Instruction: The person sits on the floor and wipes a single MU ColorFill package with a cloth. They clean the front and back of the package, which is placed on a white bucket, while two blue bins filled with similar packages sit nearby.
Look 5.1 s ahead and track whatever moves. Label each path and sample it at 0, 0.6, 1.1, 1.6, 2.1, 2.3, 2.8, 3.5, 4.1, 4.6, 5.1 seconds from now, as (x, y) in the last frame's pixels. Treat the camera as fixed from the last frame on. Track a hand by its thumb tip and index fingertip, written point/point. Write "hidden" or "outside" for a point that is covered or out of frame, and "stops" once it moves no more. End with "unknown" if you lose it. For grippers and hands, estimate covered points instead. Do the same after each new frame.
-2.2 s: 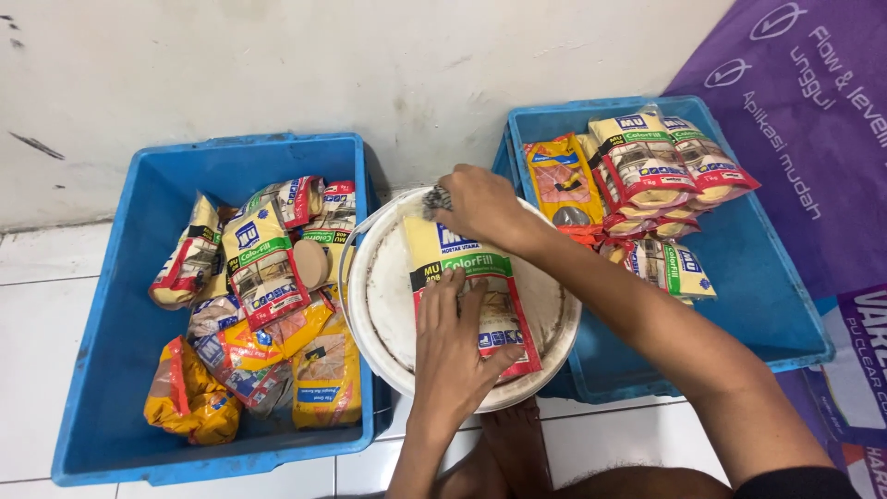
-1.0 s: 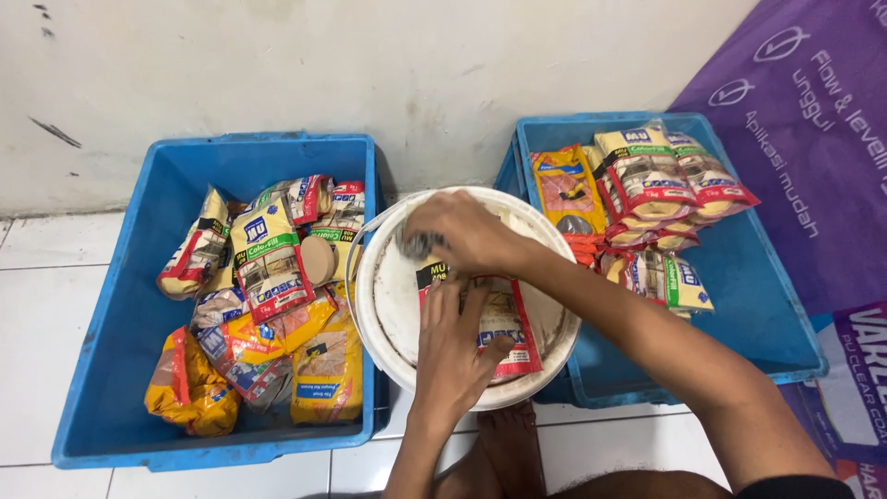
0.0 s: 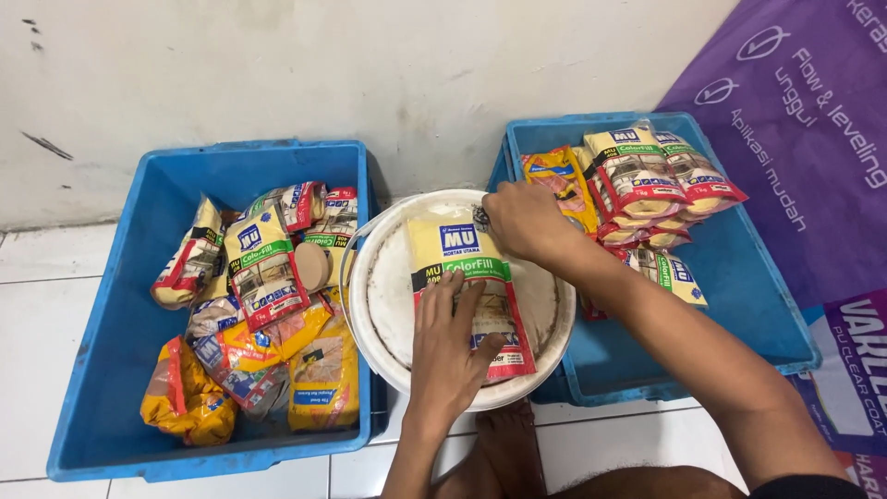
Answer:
gray checked cloth: (482, 216) (427, 214) (442, 209) (465, 211) (457, 209) (454, 209) (470, 209) (480, 219) (492, 305) (497, 277) (484, 270)
left hand: (504, 333)/(485, 283) (506, 328)/(486, 280) (503, 328)/(487, 282) (502, 327)/(487, 283) (502, 329)/(487, 282) (505, 330)/(488, 281) (504, 327)/(486, 282) (489, 336)/(470, 275) (453, 339)/(427, 273) (452, 336)/(424, 270) (429, 327)/(421, 264)
right hand: (486, 219)/(497, 215) (431, 222)/(430, 208) (446, 217)/(457, 211) (468, 210)/(482, 209) (457, 216)/(468, 209) (461, 206)/(466, 210) (478, 218)/(483, 206) (473, 233)/(490, 212) (500, 347)/(491, 273) (477, 305)/(484, 254) (472, 273)/(488, 265)

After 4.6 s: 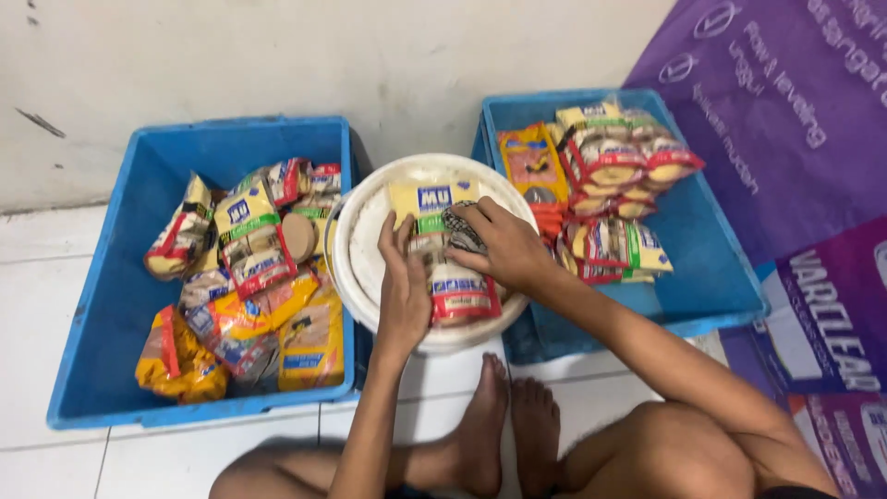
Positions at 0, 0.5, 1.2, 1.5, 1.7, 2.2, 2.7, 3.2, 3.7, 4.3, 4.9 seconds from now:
gray checked cloth: (464, 229) (454, 225) (423, 292) (401, 299) (403, 293) (396, 195) (391, 258) (404, 257) (486, 258) (476, 259) (470, 273)
left hand: (414, 254)/(394, 211) (395, 249)/(392, 210) (361, 269)/(393, 211) (313, 280)/(351, 195) (295, 312)/(349, 205) (371, 305)/(373, 220) (344, 306)/(339, 231) (393, 268)/(388, 220) (438, 263)/(436, 233) stops
right hand: (446, 253)/(453, 209) (443, 227)/(458, 221) (425, 352)/(422, 304) (405, 356)/(398, 300) (404, 329)/(398, 287) (394, 226)/(392, 191) (405, 291)/(396, 264) (404, 286)/(403, 256) (478, 272)/(485, 254) (460, 270)/(478, 259) (458, 282)/(483, 283)

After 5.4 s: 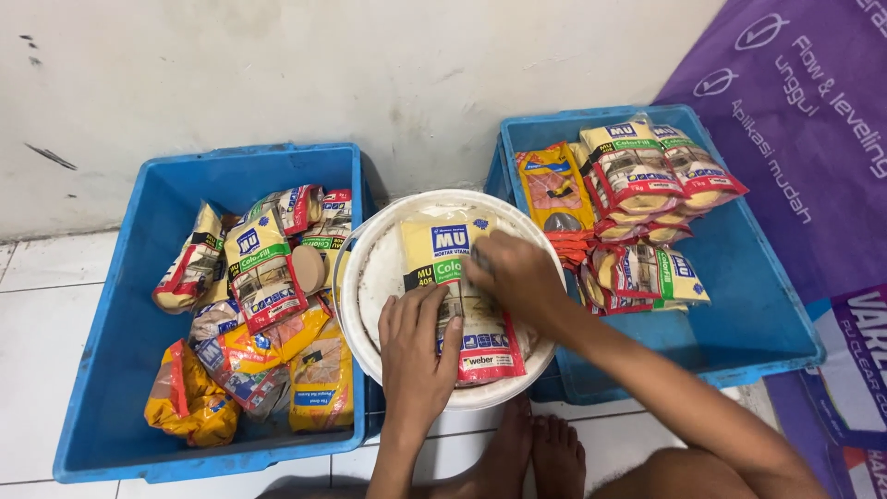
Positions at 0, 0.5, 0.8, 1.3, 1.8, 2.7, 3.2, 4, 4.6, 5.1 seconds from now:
gray checked cloth: (481, 261) (475, 263) (487, 335) (469, 275) (432, 210) (412, 227) (406, 230) (407, 213) stops
left hand: (454, 318)/(449, 290) (440, 328)/(439, 285) (440, 347)/(438, 283) (441, 335)/(443, 288) (439, 336)/(447, 293) (432, 339)/(407, 280) (434, 338)/(412, 280) (437, 340)/(420, 281) (450, 332)/(440, 288) (439, 332)/(421, 284)
right hand: (463, 260)/(480, 262) (455, 262)/(471, 254) (469, 334)/(492, 337) (459, 270)/(473, 276) (410, 214)/(433, 214) (411, 238)/(404, 216) (405, 241)/(396, 217) (406, 222)/(401, 201) (405, 216)/(397, 197) (404, 220)/(400, 204)

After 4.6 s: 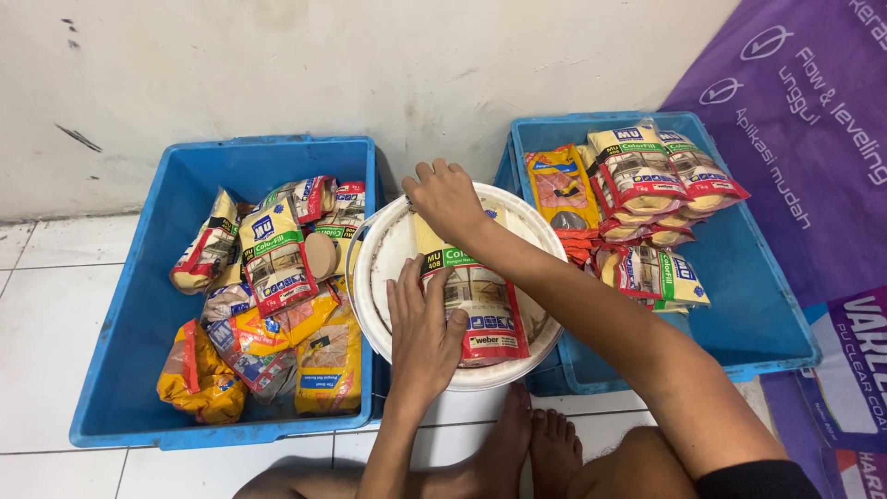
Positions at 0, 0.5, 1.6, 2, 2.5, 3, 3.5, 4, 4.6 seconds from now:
gray checked cloth: (414, 197) (416, 201) (412, 272) (413, 214) (412, 277) (412, 235) (432, 291) (459, 368) (519, 245)
left hand: (462, 305)/(452, 269) (452, 304)/(434, 263) (428, 313)/(396, 260) (429, 313)/(397, 260) (416, 320)/(388, 262) (412, 323)/(388, 261) (385, 333)/(376, 259) (364, 312)/(420, 242) (516, 321)/(476, 255)
right hand: (418, 204)/(411, 185) (418, 207)/(415, 191) (418, 279)/(414, 262) (415, 219)/(410, 204) (423, 281)/(416, 269) (417, 240)/(409, 227) (425, 333)/(418, 321) (461, 382)/(447, 383) (511, 249)/(504, 232)

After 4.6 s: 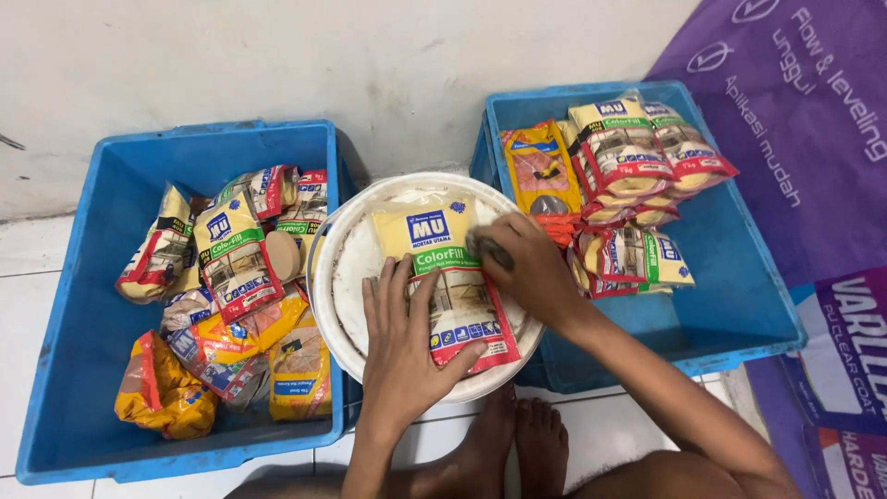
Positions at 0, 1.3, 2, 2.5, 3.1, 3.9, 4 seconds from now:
gray checked cloth: (489, 248) (474, 234) (467, 355) (384, 296) (472, 239) (465, 277) (473, 274)
left hand: (486, 341)/(439, 268) (487, 353)/(434, 272) (426, 316)/(380, 262) (409, 317)/(359, 270) (402, 302)/(378, 268) (387, 314)/(387, 330) (388, 293)/(391, 315)
right hand: (481, 253)/(473, 235) (468, 241)/(467, 224) (467, 399)/(451, 350) (394, 306)/(372, 276) (486, 269)/(480, 228) (466, 301)/(452, 259) (466, 294)/(459, 250)

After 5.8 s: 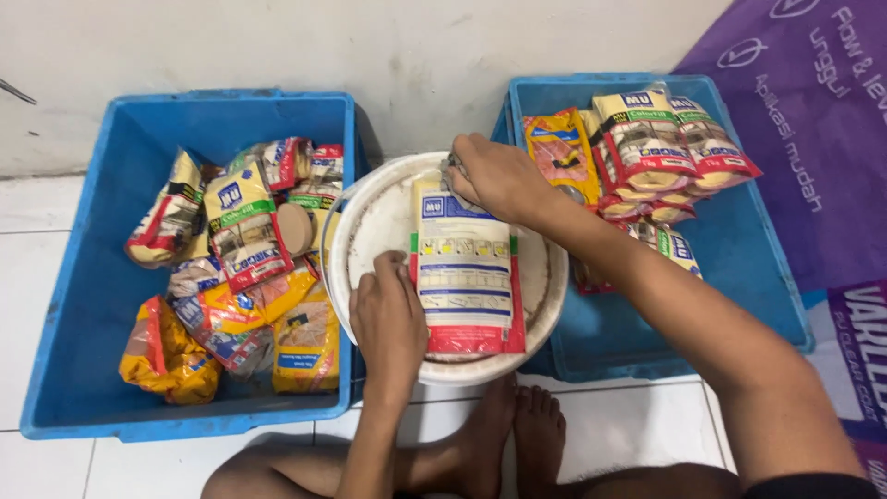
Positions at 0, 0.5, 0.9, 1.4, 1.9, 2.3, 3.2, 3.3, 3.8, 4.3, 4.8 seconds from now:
gray checked cloth: (455, 175) (460, 303) (480, 205) (476, 198) (500, 244) (473, 209) (438, 285) (452, 198) (473, 213) (485, 329) (476, 177)
left hand: (399, 271)/(400, 261) (422, 268)/(423, 247) (437, 279)/(446, 242) (432, 269)/(440, 226) (419, 257)/(446, 227) (411, 243)/(421, 213) (397, 238)/(415, 200) (396, 236)/(413, 199) (401, 234)/(415, 196) (424, 230)/(419, 200) (425, 229)/(418, 195)
right hand: (446, 172)/(464, 163) (460, 330)/(465, 302) (473, 219)/(481, 199) (471, 212)/(479, 193) (490, 259)/(508, 245) (462, 217)/(475, 202) (435, 296)/(435, 273) (448, 221)/(450, 196) (470, 231)/(476, 212) (485, 359)/(487, 330) (470, 190)/(480, 171)

